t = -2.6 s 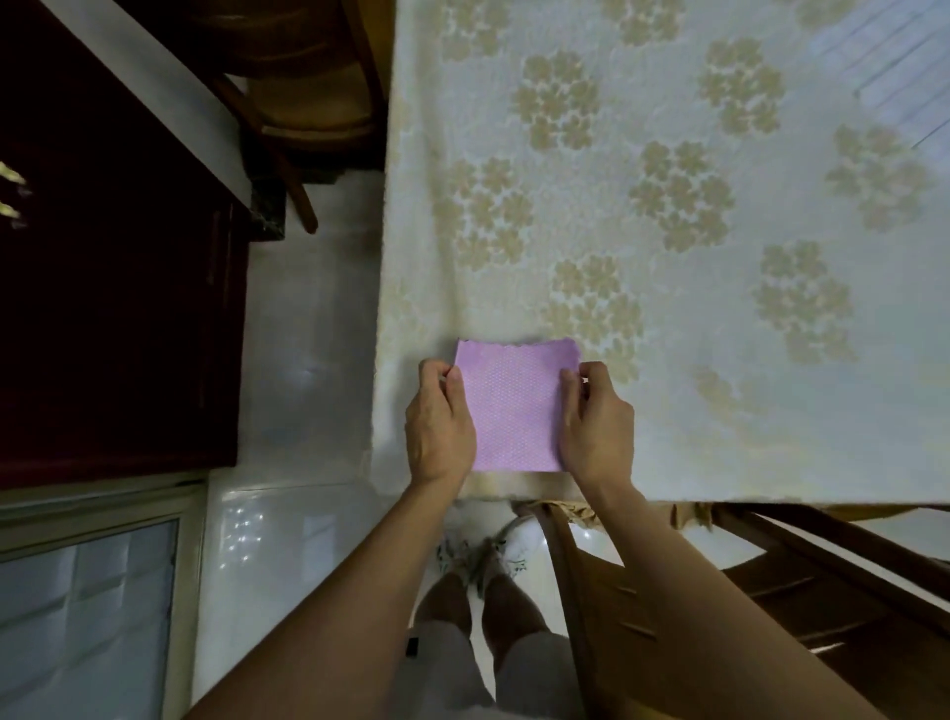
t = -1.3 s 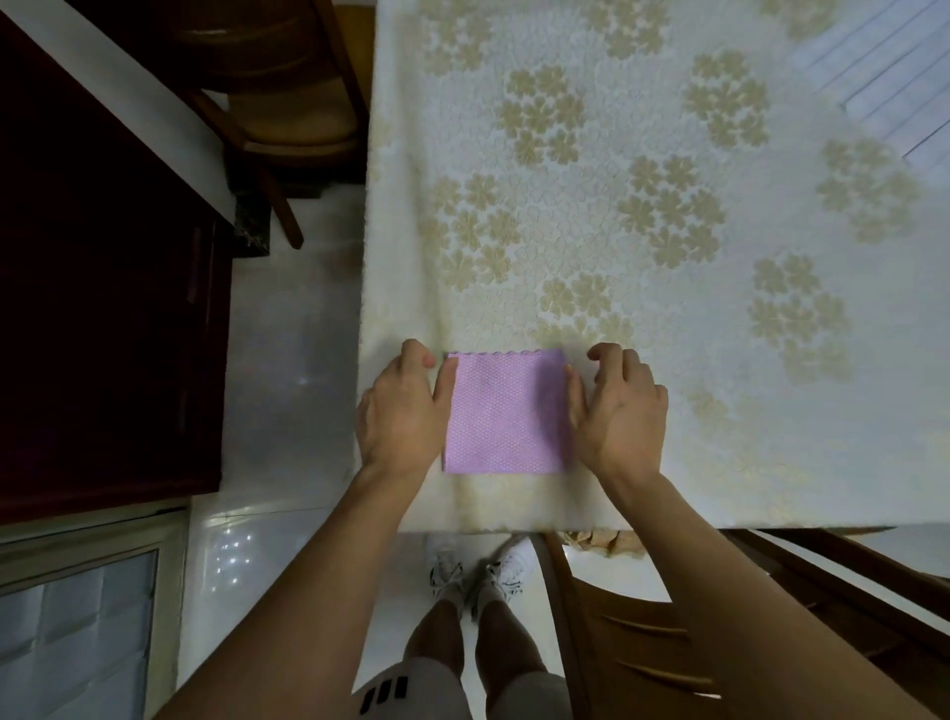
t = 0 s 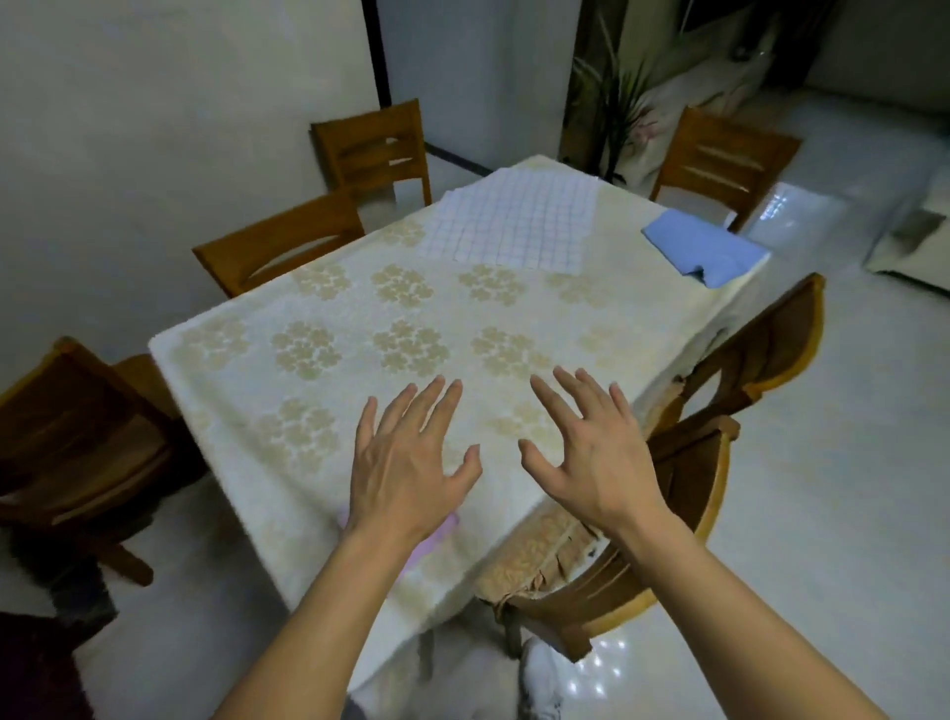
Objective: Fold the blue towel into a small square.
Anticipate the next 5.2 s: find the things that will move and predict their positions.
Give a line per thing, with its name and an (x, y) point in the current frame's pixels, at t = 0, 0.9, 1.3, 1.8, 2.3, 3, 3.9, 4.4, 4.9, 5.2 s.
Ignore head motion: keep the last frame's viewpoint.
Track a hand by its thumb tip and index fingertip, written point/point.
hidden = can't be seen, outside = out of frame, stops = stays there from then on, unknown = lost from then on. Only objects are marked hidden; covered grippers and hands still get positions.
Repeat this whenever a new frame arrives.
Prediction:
left hand: (471, 446)/(450, 385) (885, 605)/(899, 524) outside outside outside outside (927, 202)/(891, 191) (823, 189)/(787, 190) (739, 177)/(707, 183) (713, 183)/(685, 191)
right hand: (523, 438)/(537, 379) outside outside outside outside outside outside/(935, 183) (844, 176)/(830, 158) (757, 156)/(732, 150) (716, 157)/(690, 155)

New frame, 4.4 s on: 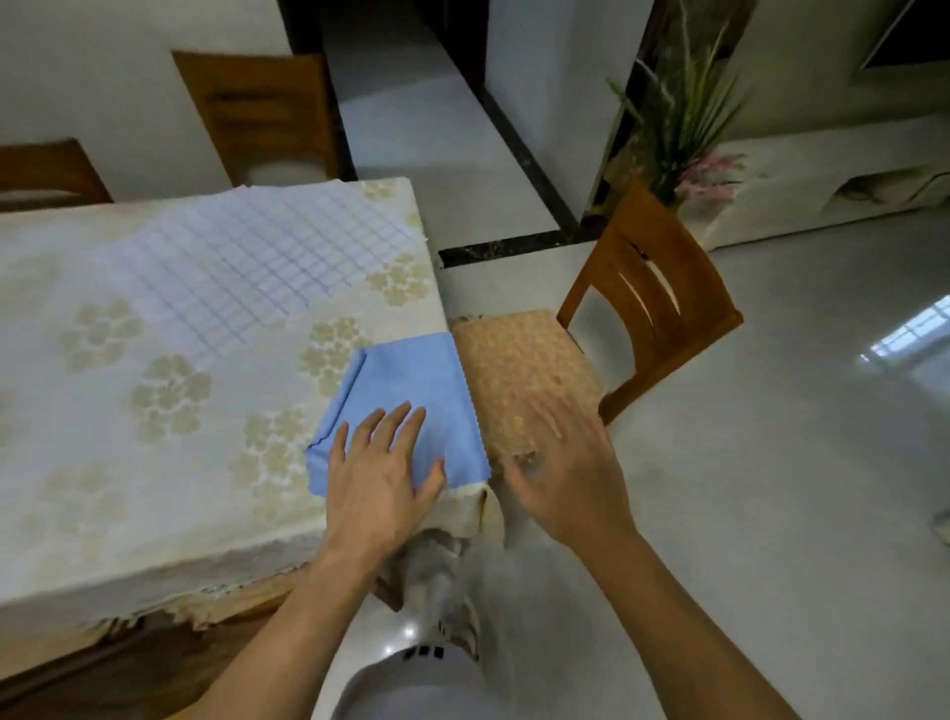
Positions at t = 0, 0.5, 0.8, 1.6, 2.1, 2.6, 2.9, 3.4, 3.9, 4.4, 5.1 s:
blue towel: (404, 407) (404, 407) (404, 407) (404, 407) (404, 407) (404, 407) (403, 423) (384, 413) (299, 408) (274, 394) (305, 415)
left hand: (436, 460)/(415, 421) (370, 354)/(347, 337) (315, 346)/(278, 337) (304, 463)/(276, 476) (318, 469)/(302, 479) (318, 461)/(298, 469) (320, 462)/(316, 468) (280, 469)/(272, 479) (179, 456)/(161, 465) (185, 445)/(167, 450) (321, 479)/(314, 475)
right hand: (507, 455)/(519, 405) (443, 331)/(446, 296) (392, 299)/(383, 275) (344, 373)/(334, 376) (340, 410)/(332, 410) (323, 429)/(327, 416) (317, 417)/(322, 416) (312, 371)/(315, 372) (252, 330)/(249, 337) (229, 305)/(238, 306) (339, 363)/(329, 358)

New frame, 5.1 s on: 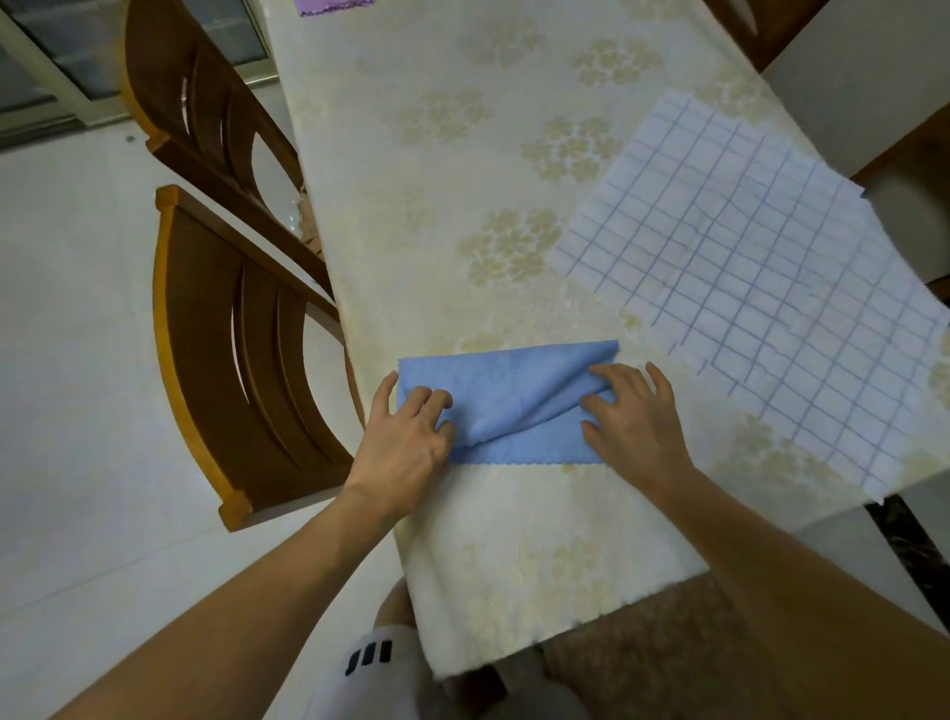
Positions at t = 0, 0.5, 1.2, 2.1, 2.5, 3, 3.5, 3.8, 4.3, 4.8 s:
blue towel: (508, 404) (506, 403) (508, 413) (514, 418) (508, 402) (507, 396) (509, 385) stops
left hand: (422, 453)/(424, 444) (423, 449)/(425, 438) (419, 469)/(422, 458) (419, 380)/(416, 360) (407, 351)/(407, 342) (415, 338)/(409, 330) (422, 331)/(422, 320) (493, 399)/(495, 362) (470, 384)/(454, 331) (479, 394)/(467, 340)
right hand: (595, 420)/(597, 408) (571, 402)/(582, 407) (601, 440)/(601, 436) (606, 378)/(597, 364) (601, 360)/(602, 355) (599, 353)/(600, 353) (609, 347)/(610, 348) (593, 400)/(595, 377) (536, 393)/(574, 345) (553, 394)/(592, 351)

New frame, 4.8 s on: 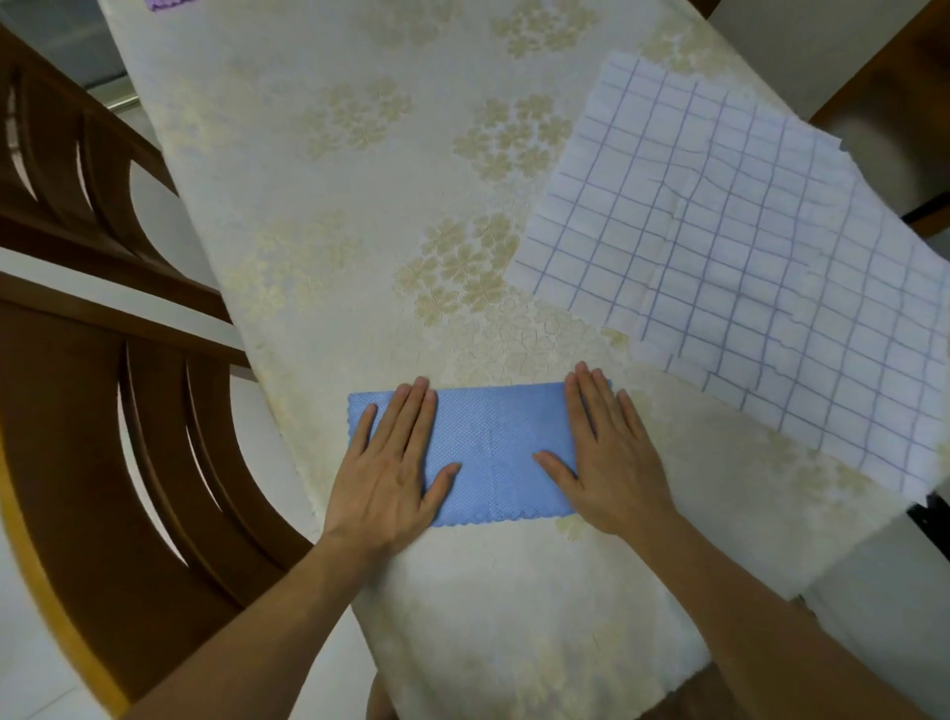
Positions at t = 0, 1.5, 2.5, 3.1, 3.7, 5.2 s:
blue towel: (488, 453) (480, 478) (474, 460) (487, 207) (537, 413) (529, 456)
left hand: (452, 464)/(426, 397) (359, 488)/(325, 484) (336, 428)/(319, 422) (377, 85)/(367, 70) (460, 470)/(454, 454) (457, 402)/(455, 398)
right hand: (542, 448)/(578, 382) (366, 431)/(342, 424) (406, 337)/(405, 349) (591, 45)/(607, 51) (620, 432)/(624, 443) (587, 399)/(587, 396)

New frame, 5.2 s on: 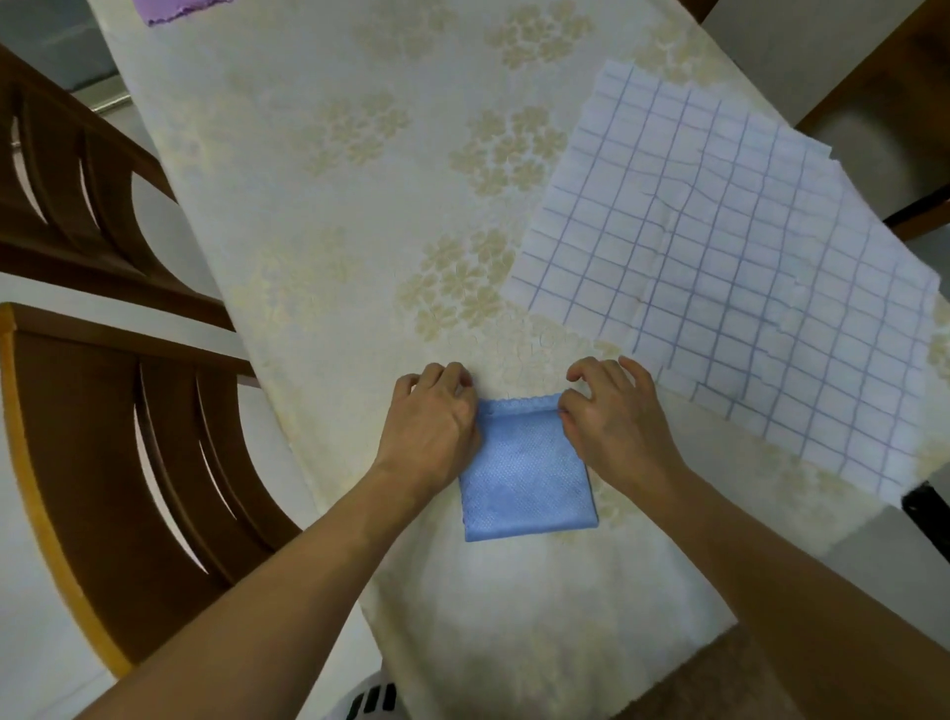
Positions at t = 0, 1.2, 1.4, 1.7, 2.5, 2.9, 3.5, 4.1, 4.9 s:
blue towel: (525, 468) (515, 462) (515, 462) (515, 462) (520, 464) (523, 465) (534, 459) (557, 500) outside
left hand: (457, 417)/(455, 413) (511, 469)/(486, 412) (512, 471)/(485, 410) (504, 474)/(465, 411) (456, 464)/(445, 457) (471, 454)/(462, 460) (478, 430)/(477, 453) (471, 443)/(472, 474) outside
right hand: (580, 412)/(580, 410) (520, 455)/(545, 400) (521, 456)/(547, 400) (531, 470)/(564, 409) (582, 450)/(590, 443) (559, 443)/(576, 459) (589, 424)/(601, 462) (665, 461)/(643, 486) outside

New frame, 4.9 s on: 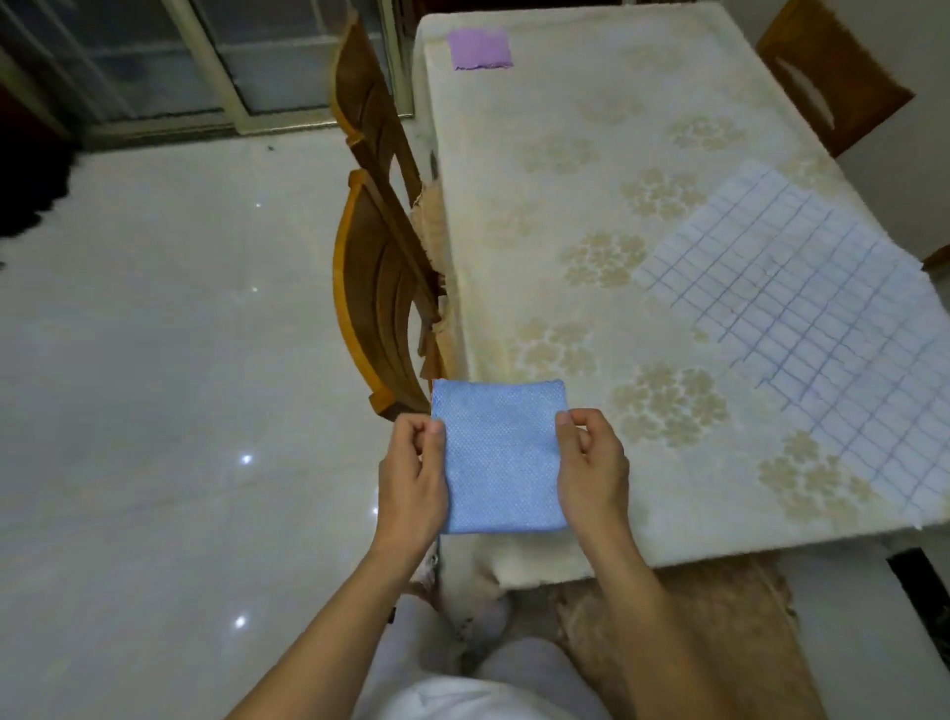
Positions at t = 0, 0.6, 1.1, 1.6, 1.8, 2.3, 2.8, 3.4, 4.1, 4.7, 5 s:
blue towel: (502, 456) (295, 461) (128, 399) (109, 316) (116, 254) (152, 152) (164, 82) outside outside outside (445, 2)
left hand: (439, 421)/(444, 439) (208, 449)/(220, 469) (38, 381)/(57, 402) (28, 298)/(43, 318) (41, 235)/(52, 254) (87, 131)/(93, 145) (111, 59)/(118, 75) outside outside outside outside
right hand: (563, 415)/(559, 435) (344, 405)/(341, 426) (168, 347)/(174, 364) (142, 266)/(155, 283) (151, 207)/(159, 223) (186, 112)/(188, 130) (193, 48)/(195, 63) outside outside outside outside/(460, 8)

